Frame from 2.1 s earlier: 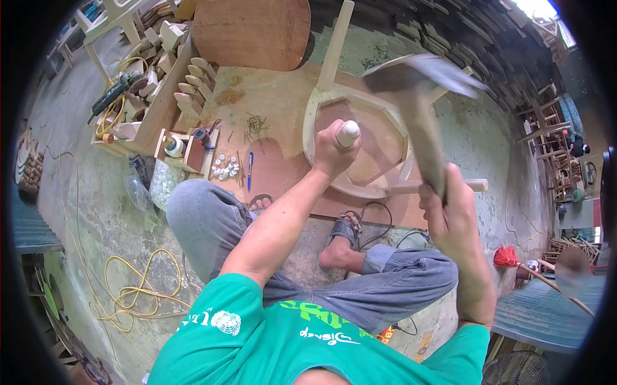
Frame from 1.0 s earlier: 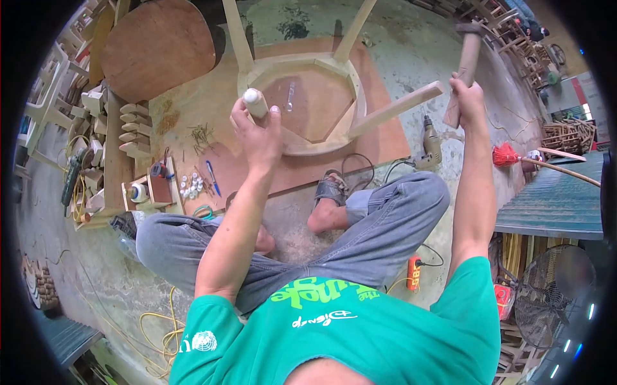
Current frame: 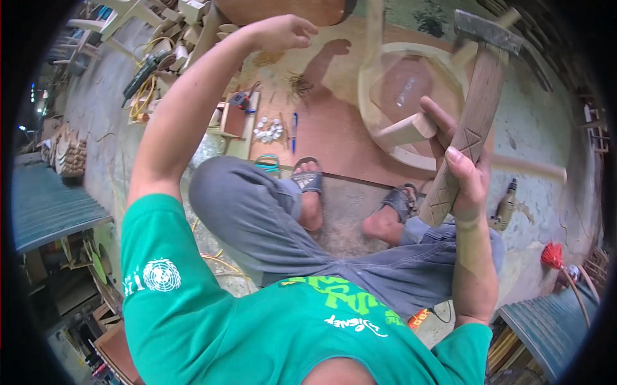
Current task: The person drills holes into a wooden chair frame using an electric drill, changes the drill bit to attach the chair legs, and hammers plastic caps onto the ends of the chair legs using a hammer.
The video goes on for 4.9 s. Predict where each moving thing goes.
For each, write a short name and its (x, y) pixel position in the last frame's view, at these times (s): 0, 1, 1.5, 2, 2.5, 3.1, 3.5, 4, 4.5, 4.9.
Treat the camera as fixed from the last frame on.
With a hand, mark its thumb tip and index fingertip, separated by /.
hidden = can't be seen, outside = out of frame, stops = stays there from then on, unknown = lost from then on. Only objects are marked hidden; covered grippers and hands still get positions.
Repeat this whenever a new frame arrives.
claw hammer with wooden handle: (477, 111) (472, 112) (490, 130) (500, 150) (492, 145) (447, 155) (460, 135) (451, 132) (442, 114) (460, 118)
white plastic cap: hidden (265, 99) (307, 44) (386, 97) (390, 100) (391, 103) (392, 106) stops
left hand: (303, 49)/(311, 35) (263, 97)/(264, 96) (300, 40)/(315, 34) (384, 102)/(388, 86) (387, 106)/(391, 89) (386, 112)/(379, 73) (387, 111)/(381, 74) (401, 122)/(383, 74) (407, 114)/(396, 115) (408, 120)/(395, 119)
right hand: (456, 153)/(440, 107) (447, 152)/(441, 121) (465, 166)/(446, 136) (476, 178)/(462, 150) (466, 181)/(455, 158) (457, 220)/(477, 213) (469, 216)/(486, 204) (469, 209)/(486, 201) (465, 196)/(479, 184) (472, 209)/(488, 194)

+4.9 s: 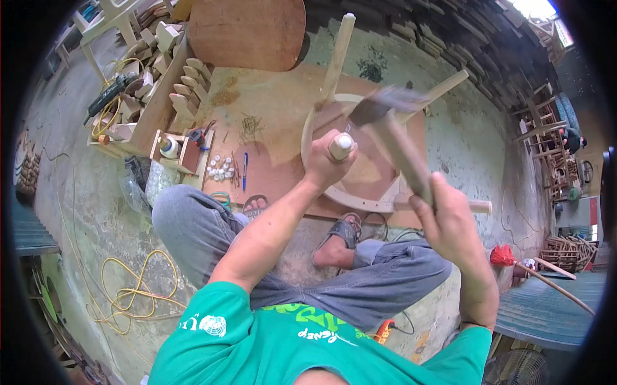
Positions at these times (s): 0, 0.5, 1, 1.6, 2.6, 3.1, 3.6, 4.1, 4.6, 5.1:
claw hammer with wooden handle: (400, 142) (479, 162) (503, 206) (412, 165) (418, 174) (413, 182) (409, 184) (402, 185) (397, 172) (391, 126)
wooden chair frame: (357, 150) (364, 151) (357, 149) (359, 134) (368, 132) stops
white plastic cap: hidden hidden hidden hidden hidden (305, 89) (345, 100) stops
left hand: (356, 152)/(346, 152) (354, 152)/(342, 140) (367, 185)/(321, 154) (253, 106)/(260, 96) (228, 140)/(227, 140) (306, 83)/(307, 78) (343, 103)/(347, 91) (344, 102)/(347, 91) (347, 105)/(349, 92) (346, 106)/(343, 89)
right hand: (416, 204)/(426, 192) (470, 198)/(480, 190) (497, 203)/(485, 198) (412, 176)/(388, 161) (400, 195)/(386, 188) (397, 205)/(380, 198) (394, 209)/(378, 203) (387, 211)/(373, 206) (388, 207)/(394, 201) (404, 173)/(414, 164)

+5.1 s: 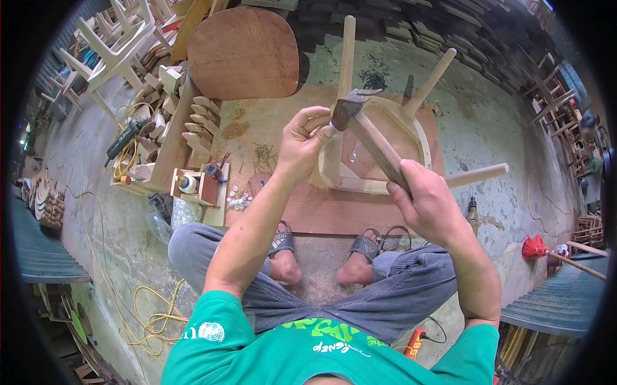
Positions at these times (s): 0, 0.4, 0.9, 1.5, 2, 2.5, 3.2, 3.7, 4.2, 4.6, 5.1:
claw hammer with wooden handle: (374, 141) (378, 131) (395, 113) (365, 137) (363, 124) (530, 173) (492, 209) (383, 169) (400, 180) (392, 183) (399, 196)
white plastic cap: (334, 126) (338, 124) (353, 18) stops
white plastic cap: hidden hidden hidden hidden hidden hidden hidden hidden hidden (271, 118) (310, 127)
left hand: (333, 129)/(328, 111) (332, 127)/(328, 111) (353, 135)/(344, 135) (350, 137)/(343, 140) (349, 135)/(342, 137) (313, 124)/(328, 119) (315, 100)/(294, 72) (233, 183)/(233, 181) (237, 178)/(236, 174) (270, 121)/(274, 113) (309, 133)/(312, 118)
right hand: (394, 188)/(403, 176) (393, 180)/(403, 172) (405, 176)/(415, 164) (394, 183)/(406, 171) (383, 179)/(395, 165) (518, 172)/(518, 170) (483, 211)/(470, 198) (381, 184)/(364, 169) (386, 200)/(378, 187) (377, 211)/(358, 204) (379, 235)/(367, 220)

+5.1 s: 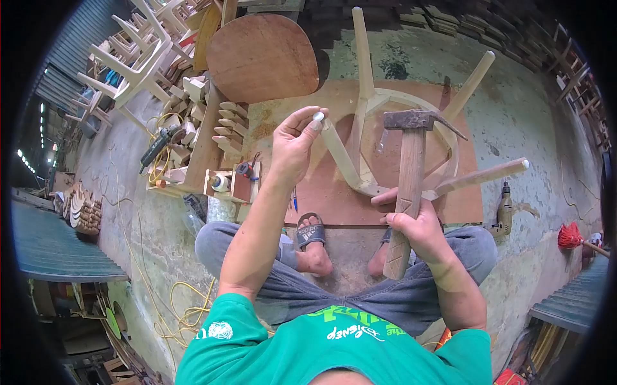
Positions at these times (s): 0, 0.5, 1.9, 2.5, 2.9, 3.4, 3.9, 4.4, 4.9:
claw hammer with wooden handle: (410, 176) (401, 172) (345, 119) (350, 107) (333, 125) (351, 86) (371, 111) (468, 315) (516, 250)
left hand: (318, 123)/(319, 109) (319, 123)/(320, 110) (326, 125)/(326, 114) (335, 128)/(327, 112) (350, 134)/(343, 136) (348, 130)/(340, 138) (347, 133)/(340, 139) (351, 139)/(346, 141) (375, 193)/(380, 177)
right hand: (391, 217)/(380, 203) (386, 210)/(390, 203) (377, 152)/(386, 143) (380, 147)/(392, 138) (372, 152)/(377, 141) (372, 135)/(384, 123) (402, 145)/(406, 129) (458, 315)/(464, 312) (480, 276)/(502, 267)

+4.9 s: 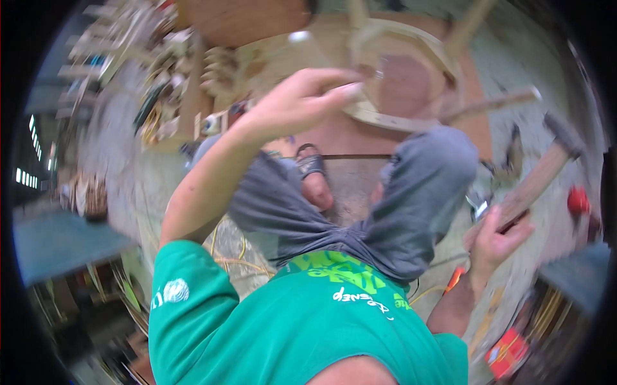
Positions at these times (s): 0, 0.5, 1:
claw hammer with wooden handle: (530, 183) (163, 184) (232, 206)
left hand: (351, 94)/(360, 82) (148, 165)/(146, 163) (220, 202)/(220, 203)

